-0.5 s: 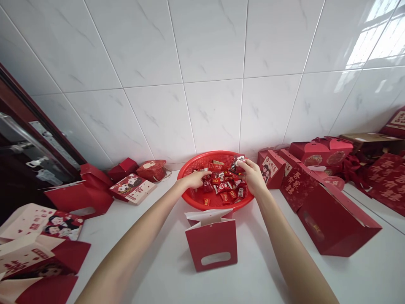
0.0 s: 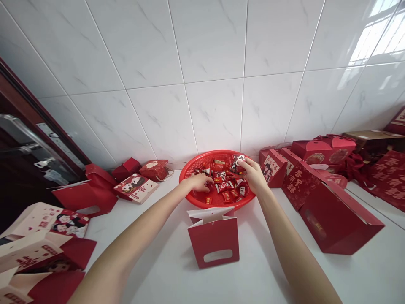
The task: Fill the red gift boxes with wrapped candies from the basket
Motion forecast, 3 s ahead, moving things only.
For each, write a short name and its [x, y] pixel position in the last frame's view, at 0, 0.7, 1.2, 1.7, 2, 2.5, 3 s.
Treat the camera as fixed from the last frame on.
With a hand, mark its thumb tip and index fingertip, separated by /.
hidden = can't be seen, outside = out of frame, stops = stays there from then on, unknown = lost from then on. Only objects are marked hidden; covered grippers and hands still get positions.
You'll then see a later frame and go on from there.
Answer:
left hand: [208, 192]/[213, 186] [225, 192]/[227, 188] [226, 195]/[223, 195] [229, 166]/[228, 163] [232, 169]/[231, 167] [231, 191]/[238, 186] [223, 168]/[227, 168]
right hand: [236, 160]/[237, 162] [237, 159]/[237, 163] [238, 159]/[238, 161] [234, 160]/[237, 163] [229, 163]/[234, 167] [242, 155]/[246, 161] [244, 155]/[247, 160]

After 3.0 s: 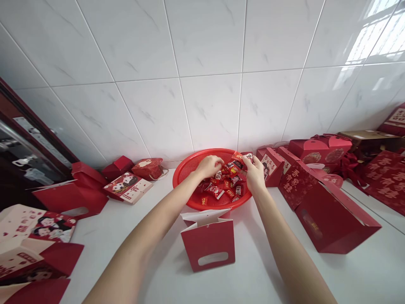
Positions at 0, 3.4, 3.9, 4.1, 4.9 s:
bunch of small wrapped candies: [242, 160] [239, 160] [226, 169] [227, 176] [225, 196]
left hand: [220, 167]/[224, 167] [220, 156]/[216, 155] [210, 188]/[208, 166] [210, 196]/[216, 182] [206, 212]/[215, 216]
right hand: [241, 155]/[244, 159] [240, 155]/[241, 159] [217, 169]/[225, 174] [215, 179]/[227, 184] [219, 200]/[219, 197]

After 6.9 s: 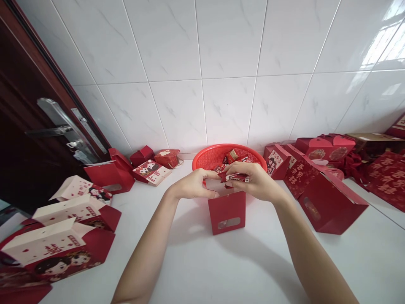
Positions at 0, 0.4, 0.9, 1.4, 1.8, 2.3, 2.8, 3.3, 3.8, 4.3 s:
red gift box with oval window: [227, 209] [227, 209] [227, 209] [227, 210] [227, 210] [227, 210] [227, 209] [224, 194] [225, 194] [227, 197]
bunch of small wrapped candies: [236, 178] [233, 180] [230, 181] [230, 185] [228, 187] [226, 193] [228, 222] [224, 211] stops
left hand: [219, 196]/[229, 184] [222, 196]/[225, 188] [223, 195]/[227, 188] [220, 196]/[229, 183] [222, 197]/[230, 183] [220, 197]/[230, 183] [223, 196]/[231, 184] [217, 176]/[220, 172] [217, 173]/[221, 150] [216, 174]/[218, 176]
right hand: [229, 182]/[225, 183] [229, 180]/[231, 183] [227, 179]/[223, 180] [229, 185]/[228, 188] [230, 186]/[223, 189] [226, 191]/[225, 197] [231, 180]/[228, 188] [235, 166]/[233, 164] [236, 170]/[237, 173] [236, 171]/[238, 177]

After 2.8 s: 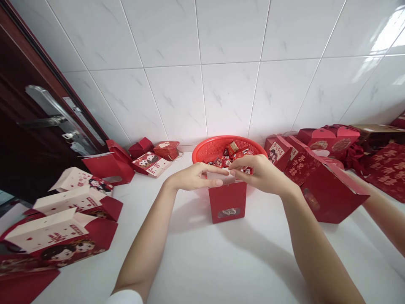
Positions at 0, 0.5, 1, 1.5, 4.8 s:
red gift box with oval window: [227, 199] [224, 185] [226, 185] [227, 187] [336, 160]
bunch of small wrapped candies: [228, 212] [225, 201] [225, 200] [226, 201] hidden
left hand: [223, 186]/[231, 175] [217, 167]/[220, 163] [218, 164]/[221, 140] [216, 165]/[218, 167] unknown
right hand: [232, 171]/[229, 179] [236, 156]/[234, 155] [237, 160]/[237, 163] [237, 161]/[239, 168] [249, 217]/[252, 224]

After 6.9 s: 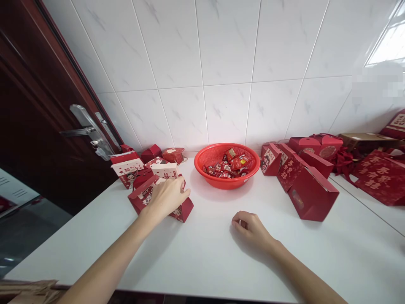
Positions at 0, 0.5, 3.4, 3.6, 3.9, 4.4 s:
cream and red cartoon couple gift box: [179, 203] [205, 198] [224, 215] [224, 213] [222, 210] [222, 210]
left hand: [186, 189]/[181, 194] [193, 190]/[188, 196] [208, 189]/[215, 197] [203, 172]/[208, 177] [225, 167]/[227, 167] [224, 181]/[228, 175]
right hand: [236, 223]/[233, 229] [236, 221]/[233, 226] [231, 223]/[238, 223] [230, 219]/[236, 221] [239, 184]/[247, 191] [237, 149]/[242, 156]

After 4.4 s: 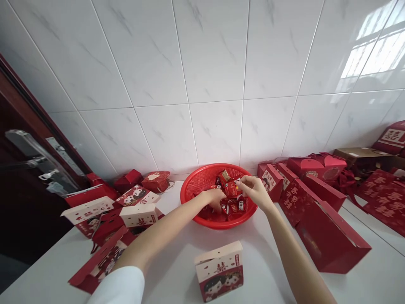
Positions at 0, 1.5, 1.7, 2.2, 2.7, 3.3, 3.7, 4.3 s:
left hand: [220, 216]/[224, 207] [233, 218]/[240, 212] [234, 216]/[237, 213] [212, 203]/[217, 208] [199, 197]/[208, 196] [201, 211]/[203, 209] [210, 198]/[212, 199] [226, 177]/[227, 168]
right hand: [234, 182]/[240, 189] [234, 181]/[246, 186] [233, 180]/[244, 188] [234, 184]/[241, 183] [234, 185]/[234, 181] [235, 185]/[238, 182] stops

